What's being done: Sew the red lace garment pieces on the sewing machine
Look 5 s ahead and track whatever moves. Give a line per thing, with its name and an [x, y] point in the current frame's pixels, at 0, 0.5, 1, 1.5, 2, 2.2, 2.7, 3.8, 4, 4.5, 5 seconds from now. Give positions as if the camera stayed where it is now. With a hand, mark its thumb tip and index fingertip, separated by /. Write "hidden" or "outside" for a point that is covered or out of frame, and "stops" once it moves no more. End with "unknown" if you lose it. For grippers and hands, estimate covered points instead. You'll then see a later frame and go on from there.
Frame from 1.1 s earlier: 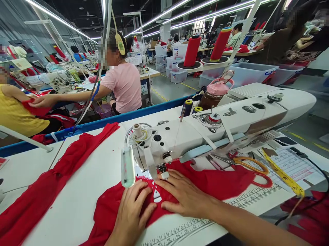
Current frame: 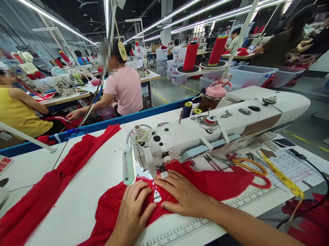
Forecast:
left hand: [153, 202]/[152, 191] [153, 202]/[152, 191] [153, 202]/[151, 187] [152, 200]/[151, 184] [151, 198]/[148, 181] [152, 198]/[148, 181] [144, 199]/[147, 185] [151, 197]/[152, 185] [152, 197]/[152, 185] [154, 200]/[148, 181] [154, 202]/[148, 181]
right hand: [163, 206]/[154, 182] [162, 206]/[154, 181] [163, 205]/[156, 180] [163, 203]/[156, 184] [162, 202]/[157, 184] [163, 201]/[157, 185] [163, 201]/[156, 190] [168, 211]/[159, 209] [166, 205]/[158, 203] [160, 195]/[160, 185] [159, 193]/[164, 189]

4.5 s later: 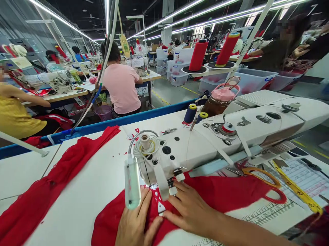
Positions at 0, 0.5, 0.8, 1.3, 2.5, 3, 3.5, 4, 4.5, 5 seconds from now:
left hand: [157, 216]/[151, 193] [156, 217]/[150, 193] [155, 217]/[149, 194] [156, 215]/[150, 193] [150, 210]/[153, 195] [160, 217]/[158, 198] [160, 216]/[158, 198] [159, 216]/[158, 200] [161, 217]/[158, 200] [164, 217]/[159, 200]
right hand: [164, 211]/[164, 198] [164, 208]/[168, 203] [164, 209]/[168, 203] [164, 208]/[168, 201] [163, 217]/[162, 195] [184, 160]/[184, 152] [200, 193]/[181, 179] [177, 209]/[164, 195] [176, 209]/[163, 194] [180, 214]/[163, 194]

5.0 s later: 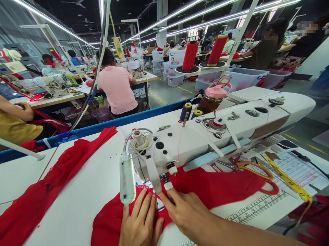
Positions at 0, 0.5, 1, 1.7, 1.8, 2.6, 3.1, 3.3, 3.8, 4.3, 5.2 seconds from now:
right hand: [178, 210]/[160, 192] [176, 209]/[160, 192] [177, 210]/[161, 194] [176, 211]/[160, 191] [176, 210]/[160, 191] [175, 212]/[160, 193] [176, 210]/[161, 192] [175, 213]/[161, 195] [176, 212]/[160, 193] [173, 212]/[160, 192] [187, 208]/[164, 190]

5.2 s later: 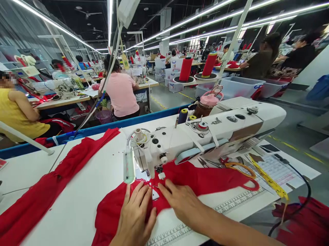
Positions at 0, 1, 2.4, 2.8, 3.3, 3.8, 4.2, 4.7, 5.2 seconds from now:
red lace garment piece: [159, 188] [158, 189] [159, 187] [159, 186] [162, 236] [162, 238] [165, 237] [158, 192] [157, 192]
thin metal awl: hidden hidden hidden hidden outside outside outside [168, 217] [154, 200]
left hand: [151, 205]/[153, 188] [146, 197]/[150, 185] [146, 196]/[151, 183] [143, 180]/[143, 177] outside outside outside [142, 194]/[142, 183] [146, 197]/[151, 189]
right hand: [178, 199]/[159, 183] [156, 196]/[163, 191] [158, 188]/[153, 178] [165, 174]/[161, 173] [191, 241]/[178, 234] [196, 242]/[182, 232] [196, 239]/[182, 229] [167, 192]/[157, 188] [156, 193]/[152, 189]

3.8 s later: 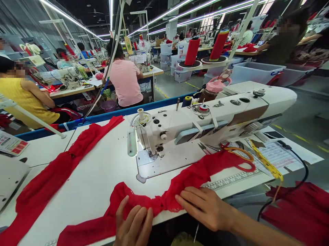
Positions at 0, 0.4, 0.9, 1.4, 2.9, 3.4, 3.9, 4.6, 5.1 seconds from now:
red lace garment piece: [161, 202] [164, 200] [158, 169] stops
thin metal awl: [197, 232] [198, 229] [167, 187] [155, 176] hidden [155, 175] stops
left hand: [148, 213]/[152, 212] [152, 211]/[160, 207] [144, 169]/[145, 161] [149, 173]/[153, 167] [147, 173]/[150, 164] [147, 173]/[151, 165] [146, 174]/[153, 167] stops
right hand: [189, 205]/[178, 199] [190, 202]/[179, 196] [167, 168]/[158, 165] [157, 170]/[154, 167] [159, 174]/[159, 169] [159, 166]/[157, 159] [167, 170]/[157, 165] [168, 171]/[157, 166] [164, 171]/[155, 166]

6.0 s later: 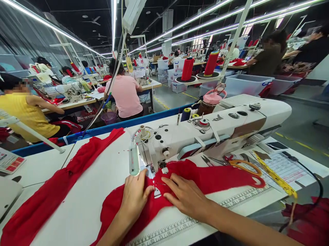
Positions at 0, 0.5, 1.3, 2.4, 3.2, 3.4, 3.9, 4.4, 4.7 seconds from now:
metal thread snips: [207, 161] [207, 161] [207, 161] [161, 195] [162, 194] [162, 194] [165, 192] [206, 159] [208, 165]
thin metal awl: [158, 195] [164, 188] hidden hidden hidden hidden hidden hidden hidden
left hand: [149, 184]/[149, 176] [152, 183]/[152, 191] [153, 183]/[152, 194] [152, 185]/[152, 192] [153, 185]/[151, 194] [153, 185]/[151, 194] [151, 184]/[151, 192] [144, 180]/[144, 182] [147, 191]/[151, 185]
right hand: [167, 192]/[162, 179] [168, 195]/[165, 182] [210, 162]/[211, 165] [162, 200]/[169, 206] [161, 198]/[167, 203] [161, 197]/[167, 204] [164, 192]/[169, 198] [203, 165]/[198, 159] [170, 189]/[161, 184]

